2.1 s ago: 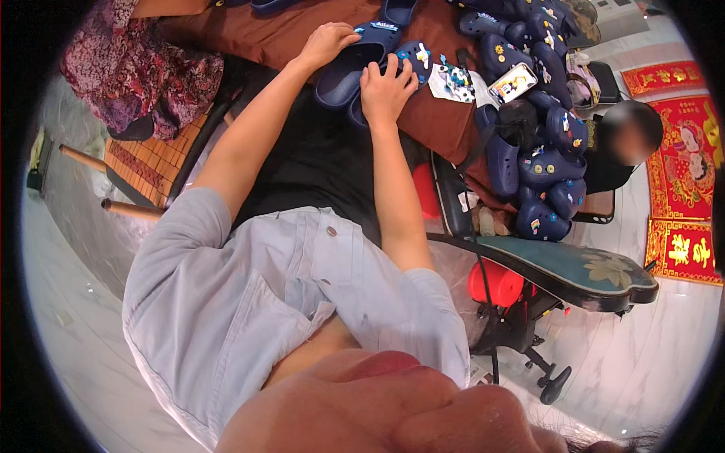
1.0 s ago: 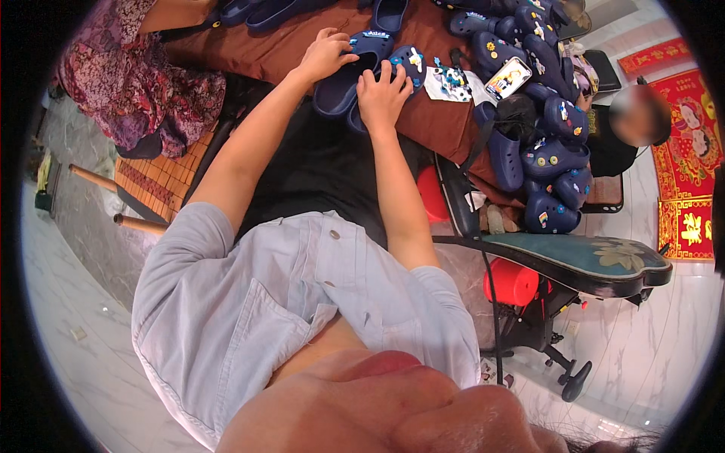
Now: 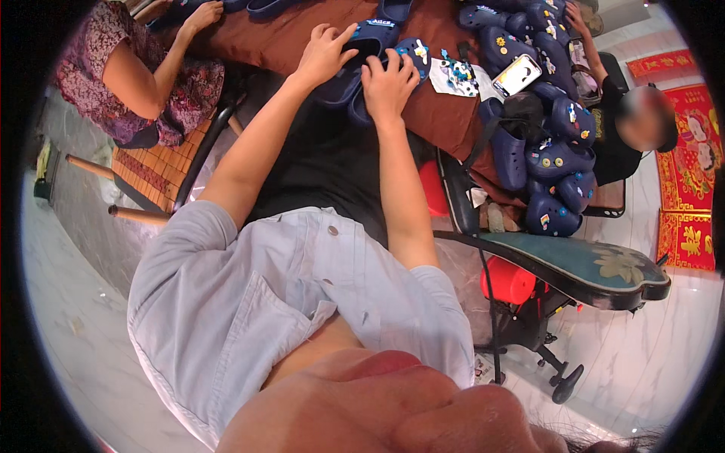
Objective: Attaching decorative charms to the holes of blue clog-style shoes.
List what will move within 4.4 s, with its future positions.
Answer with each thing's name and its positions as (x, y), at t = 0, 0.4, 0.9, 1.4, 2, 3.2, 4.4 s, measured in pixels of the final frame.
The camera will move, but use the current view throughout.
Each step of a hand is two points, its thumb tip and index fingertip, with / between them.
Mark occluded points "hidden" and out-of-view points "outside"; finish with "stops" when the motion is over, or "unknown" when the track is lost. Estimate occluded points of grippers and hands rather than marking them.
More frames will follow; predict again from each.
navy clog with Alice and flower charms: (358, 59) (367, 51) (358, 49) (353, 53) outside (440, 3) (440, 3)
navy clog with white cartoon charms: (401, 70) (396, 87) (390, 89) (388, 90) (485, 20) (472, 18) (472, 18)
left hand: (353, 52)/(355, 29) (380, 73)/(383, 67) (387, 80)/(405, 53) (374, 82)/(392, 55) (465, 15)/outside outside outside
right hand: (367, 69)/(373, 62) (477, 154)/(471, 126) (507, 221)/(534, 202) (508, 225)/(532, 207) (515, 98)/(523, 80) (487, 79)/(478, 71) (434, 48)/(432, 45)

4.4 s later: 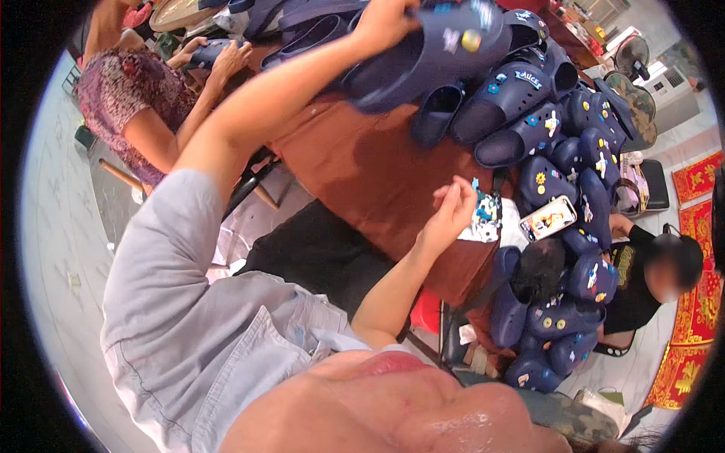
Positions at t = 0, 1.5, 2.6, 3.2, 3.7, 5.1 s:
navy left-foot clog: (391, 57) (362, 151) (377, 157) (365, 146) (385, 166) (349, 164)
navy right-foot clog: (428, 57) (372, 224) (375, 226) (365, 222) stops
blue Alice lettering charm: hidden (371, 138) (365, 141) (365, 141) (398, 141) hidden
left hand: (406, 14)/(404, 9) (394, 173)/(385, 150) (387, 120)/(380, 114) (350, 76)/(358, 77) (438, 120)/(424, 112) (396, 116)/(376, 107)
right hand: (455, 184)/(454, 178) (440, 180)/(437, 183) (436, 180)/(441, 194) (423, 128)/(428, 120) (409, 130)/(434, 131) (386, 132)/(380, 122)

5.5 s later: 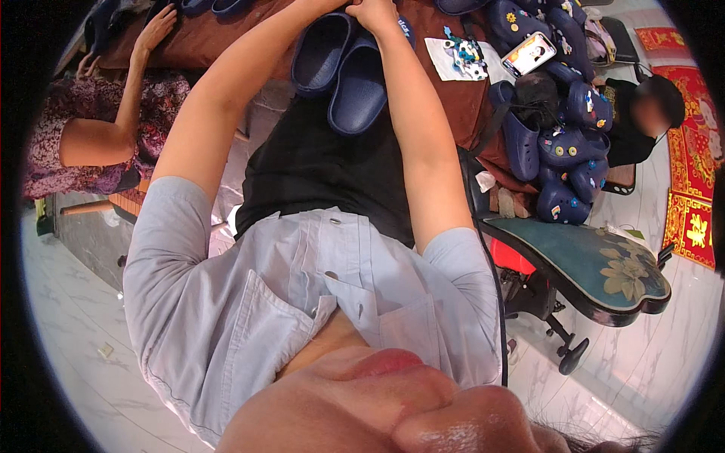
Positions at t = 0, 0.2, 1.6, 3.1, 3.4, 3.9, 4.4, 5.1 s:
navy left-foot clog: (323, 50) (319, 50) (320, 44) (284, 51) (328, 26) (322, 22) (323, 27) (323, 30)
left hand: outside outside outside (372, 5)/outside (348, 23)/(339, 28) (349, 24)/(341, 21) (356, 28)/(356, 26) (337, 52)/(337, 30)
right hand: (349, 8)/(355, 3) (346, 6)/outside (354, 2)/outside (462, 29)/(467, 26) (371, 12)/outside (358, 17)/(356, 8) (381, 7)/(386, 4) (443, 36)/(451, 28)

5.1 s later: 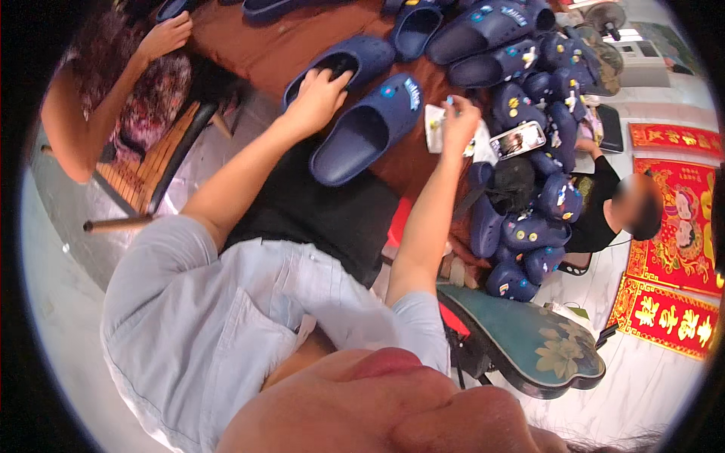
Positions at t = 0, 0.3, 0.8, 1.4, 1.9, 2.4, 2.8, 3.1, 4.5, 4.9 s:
navy right-foot clog: (366, 128) (366, 128) (365, 132) (370, 128) (368, 131) (369, 133) (369, 130) (370, 131) (378, 123) (380, 123)
blue Alice lettering charm: (412, 93) (412, 93) (412, 93) (412, 93) (407, 86) (420, 90) (464, 120) (466, 134) (461, 123) (425, 92)
left hand: (342, 95)/(350, 73) (345, 88)/(344, 70) (360, 123)/(385, 104) (357, 123)/(383, 103) (382, 113)/(400, 101) (382, 118)/(396, 103) (379, 115)/(397, 101) (378, 117)/(394, 102) (381, 103)/(400, 93) (381, 102)/(405, 93)
right hand: (443, 105)/(453, 99) (380, 94)/(383, 87) (385, 93)/(390, 92) (450, 124)/(454, 124) (402, 92)/(418, 90) (418, 96)/(423, 102) (464, 123)/(466, 129) (472, 140)/(473, 146) (460, 133)/(467, 126) (428, 104)/(428, 97)

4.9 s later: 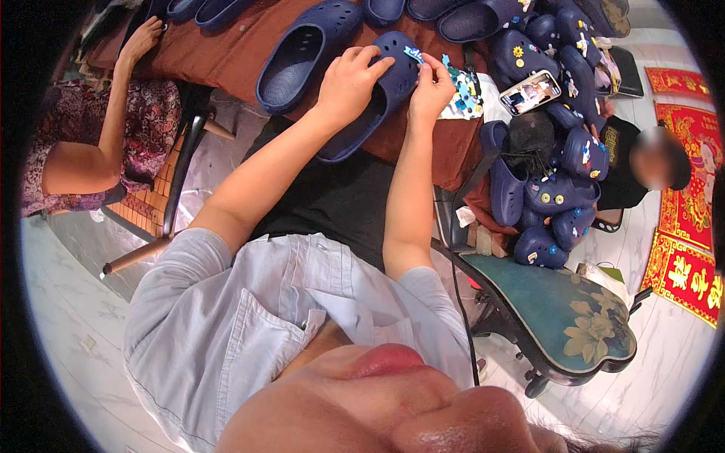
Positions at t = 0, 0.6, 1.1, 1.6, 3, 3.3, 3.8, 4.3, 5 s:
blue Alice lettering charm: (415, 54) (405, 46) (402, 45) (397, 45) (400, 45) (398, 44) (406, 51) stops
right hand: (424, 66)/(422, 58) (407, 65)/(411, 52) (407, 68)/(409, 51) (402, 64)/(402, 55) (406, 65)/(406, 53) (400, 61)/(403, 56) (424, 79)/(431, 63) (571, 417)/(634, 432) (589, 428)/(635, 422)

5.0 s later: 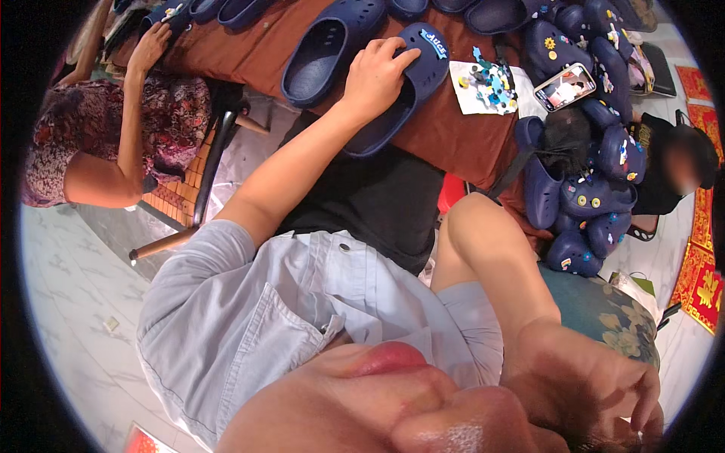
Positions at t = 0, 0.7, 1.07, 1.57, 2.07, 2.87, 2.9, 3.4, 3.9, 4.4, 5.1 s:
blue Alice lettering charm: hidden hidden hidden hidden hidden (493, 87) (493, 86) (489, 87) (414, 60) outside outside
left hand: (394, 72)/(417, 52) (397, 73)/(421, 53) (402, 75)/(425, 56) (396, 74)/(419, 53) (394, 74)/(419, 52) (395, 76)/(419, 55) (395, 76)/(420, 55) (421, 81)/(437, 55) (398, 65)/(397, 53) outside (359, 0)/outside

